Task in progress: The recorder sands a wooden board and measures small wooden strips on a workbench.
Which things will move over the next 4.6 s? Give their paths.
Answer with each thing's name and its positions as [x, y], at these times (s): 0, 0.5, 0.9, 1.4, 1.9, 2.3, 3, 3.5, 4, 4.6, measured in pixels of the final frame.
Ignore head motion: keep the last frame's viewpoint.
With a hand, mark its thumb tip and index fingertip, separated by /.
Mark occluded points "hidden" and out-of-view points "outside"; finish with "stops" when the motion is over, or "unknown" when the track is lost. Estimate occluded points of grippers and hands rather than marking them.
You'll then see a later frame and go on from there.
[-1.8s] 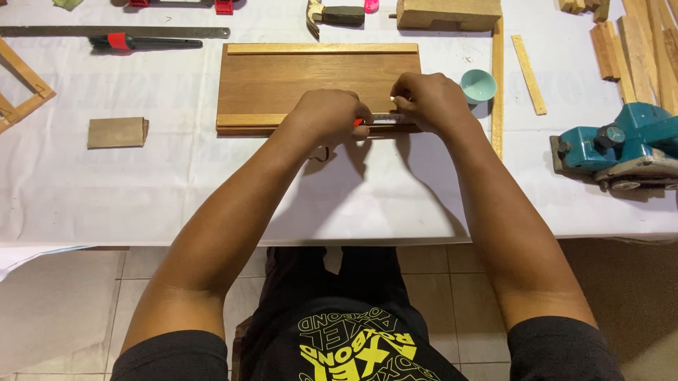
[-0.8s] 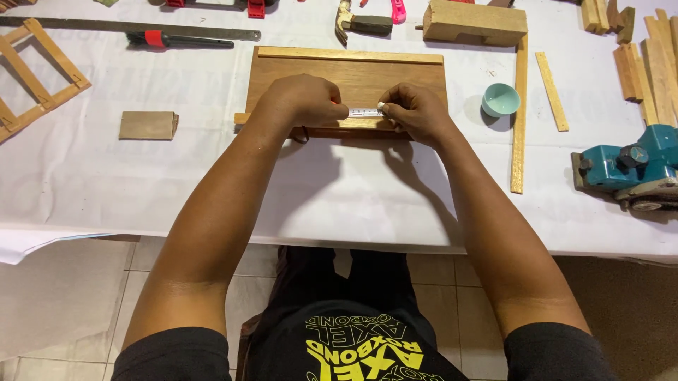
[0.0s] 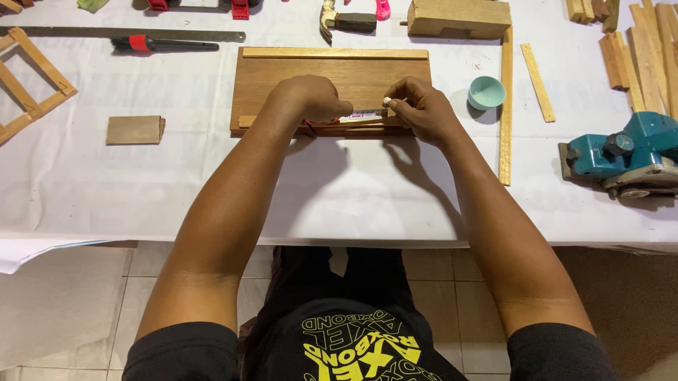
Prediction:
orange tape measure: [335, 112] [336, 113] [335, 114] [333, 116] [313, 112] [318, 118] stops
small white chalk piece: [387, 101] [379, 104] [371, 105] [370, 109] hidden hidden hidden hidden hidden hidden
left hand: [343, 112]/[328, 120] [351, 112]/[333, 121] [356, 113]/[333, 119] [353, 114]/[333, 123] [318, 113]/[318, 104] [319, 124]/[325, 119] [309, 133]/[317, 133] [315, 136]/[316, 137] stops
right hand: [388, 102]/[390, 101] [381, 105]/[382, 103] [374, 104]/[376, 98] [372, 110]/[373, 104] [370, 116]/[374, 108] [373, 118]/[377, 111] [368, 116]/[372, 111] [357, 106]/[357, 105] [346, 114]/[344, 111] [355, 113]/[355, 107]

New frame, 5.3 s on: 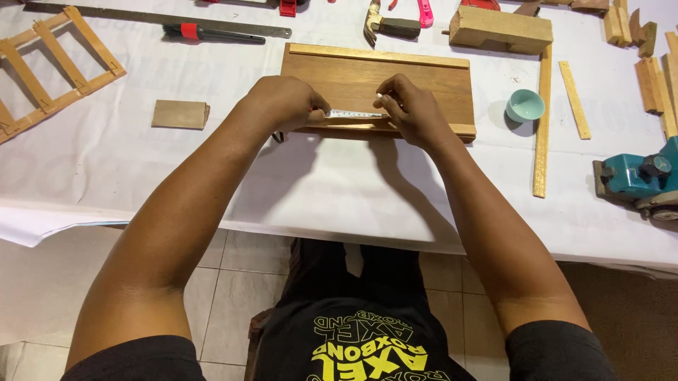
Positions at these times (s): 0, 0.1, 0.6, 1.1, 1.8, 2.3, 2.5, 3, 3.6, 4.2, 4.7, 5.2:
orange tape measure: [314, 110] [308, 110] [301, 104] [299, 102] [297, 109] [302, 114] [302, 115] [303, 115] [303, 115] [280, 99] [254, 52] outside
small white chalk piece: [378, 96] [381, 94] [392, 109] [393, 101] [380, 104] [376, 102] hidden hidden hidden hidden [295, 58] outside
thin light wooden strip: [373, 124] [373, 124] [376, 126] [379, 113] stops
left hand: [318, 115]/[323, 113] [317, 118]/[320, 114] [314, 112]/[315, 106] [310, 110]/[313, 105] [307, 116]/[308, 112] [306, 122]/[304, 128] [306, 130]/[302, 134] [306, 134]/[296, 134] [305, 135]/[295, 133] [287, 108]/[295, 105] [279, 82]/[279, 77] [282, 45]/[272, 24]
right hand: [382, 96]/[382, 94] [385, 95]/[386, 94] [395, 112]/[396, 107] [396, 99]/[399, 98] [380, 102]/[386, 99] [378, 103]/[383, 95] [355, 101]/[357, 94] [329, 114]/[332, 110] [330, 101]/[332, 97] [334, 99]/[335, 93] [305, 75]/[307, 72] [302, 22]/[306, 21]

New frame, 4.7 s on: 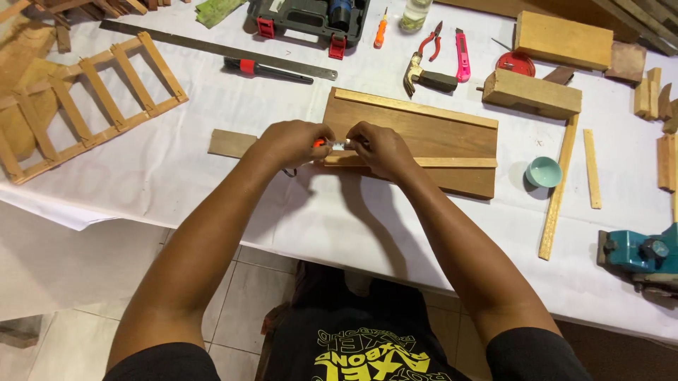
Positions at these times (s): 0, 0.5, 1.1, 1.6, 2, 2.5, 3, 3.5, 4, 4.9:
orange tape measure: [319, 143] [326, 120] [334, 126] [286, 131] [277, 132] [282, 132] [274, 129] [267, 126] stops
small white chalk piece: [347, 141] [357, 116] [345, 124] [304, 132] [309, 138] [304, 135] [298, 131] [293, 128] stops
thin light wooden strip: [410, 162] [410, 162] [410, 162] [410, 162] [410, 162] [410, 162] [410, 162] [403, 163] [388, 162] [390, 153]
left hand: [330, 152]/[329, 144] [341, 137]/[333, 112] [347, 147]/[338, 115] [294, 149]/[293, 117] [284, 145]/[287, 121] [288, 145]/[291, 115] [297, 135]/[299, 123] [355, 152]/[355, 129] [385, 160]/[384, 154] [391, 128]/[391, 116]
right hand: [351, 145]/[352, 140] [357, 113]/[360, 109] [346, 122]/[349, 119] [297, 127]/[303, 123] [291, 129]/[297, 126] [295, 132]/[302, 130] [301, 129]/[305, 127] [364, 133]/[368, 128] [416, 163]/[415, 156] [426, 129]/[429, 119]

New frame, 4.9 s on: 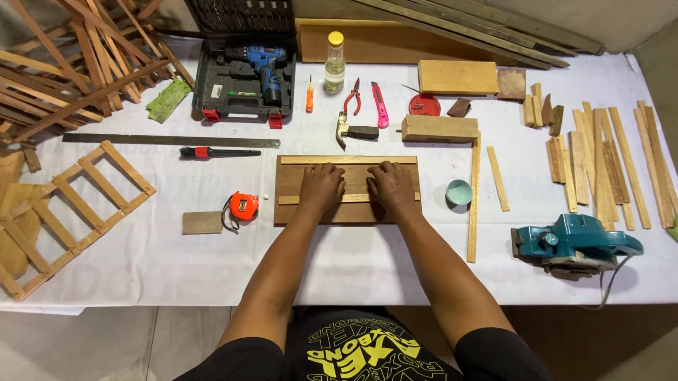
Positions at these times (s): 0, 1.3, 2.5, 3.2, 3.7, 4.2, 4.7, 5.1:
orange tape measure: [244, 205] [244, 205] [331, 163] [377, 154] [380, 162] [387, 168] stops
thin light wooden strip: [349, 198] [362, 184] stops
thin light wooden strip: [349, 160] [356, 157] [363, 154] stops
left hand: [343, 182]/[342, 172] [311, 167]/[308, 153] [345, 166]/[334, 159] [380, 152]/[373, 153] [388, 170]/[376, 157] [391, 179]/[382, 160] [394, 172]/[381, 165] [396, 182]/[383, 163]
right hand: [369, 179]/[370, 170] [317, 170]/[316, 159] [343, 161]/[345, 159] [419, 153]/[421, 153] [424, 158]/[425, 159] [419, 165]/[422, 164] stops

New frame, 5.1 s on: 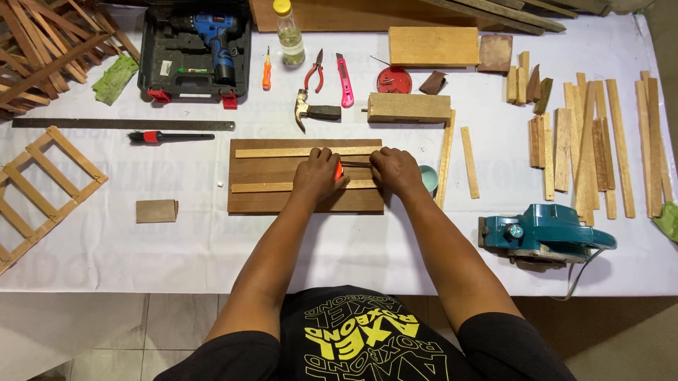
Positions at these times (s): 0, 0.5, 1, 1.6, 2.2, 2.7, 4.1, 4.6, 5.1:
orange tape measure: [336, 169] [325, 171] [325, 171] [325, 171] [312, 172] [329, 169] [347, 150] [351, 151] [325, 150]
small white chalk piece: [219, 183] [219, 183] hidden hidden [316, 158] hidden hidden hidden hidden
left hand: [348, 181]/[335, 161] [320, 172]/[309, 152] [224, 184]/[222, 172] [226, 184]/[224, 172] [320, 181]/[315, 152] [334, 180]/[333, 159] [357, 151]/[350, 147] [361, 154]/[357, 151] [335, 149]/[328, 146]
right hand: [373, 166]/[375, 161] [329, 166]/[329, 156] [232, 185]/[232, 175] [238, 179]/[241, 173] [324, 165]/[325, 157] [363, 166]/[361, 159] [381, 150]/[380, 148] stops

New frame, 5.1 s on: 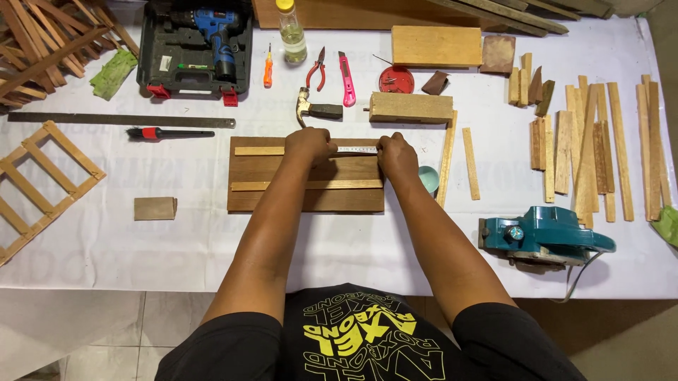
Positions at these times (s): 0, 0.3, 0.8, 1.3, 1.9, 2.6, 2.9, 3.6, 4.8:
orange tape measure: [324, 148] [313, 149] [319, 150] [319, 150] [319, 150] [318, 153] [314, 157] [276, 152] [278, 154]
left hand: [334, 147]/[328, 144] [318, 148]/[315, 142] [320, 154]/[318, 139] [322, 151]/[321, 144] [322, 150]/[320, 145] [322, 153]/[321, 143] [314, 153]/[314, 146] [276, 151]/[273, 148] [277, 150]/[271, 146]
right hand: [381, 149]/[380, 147] [381, 148]/[380, 147] [380, 148]/[380, 146] [355, 142]/[358, 136] [346, 144]/[349, 142] [361, 149]/[363, 147] [355, 152]/[357, 146] [341, 144]/[343, 140] [295, 148]/[297, 145]

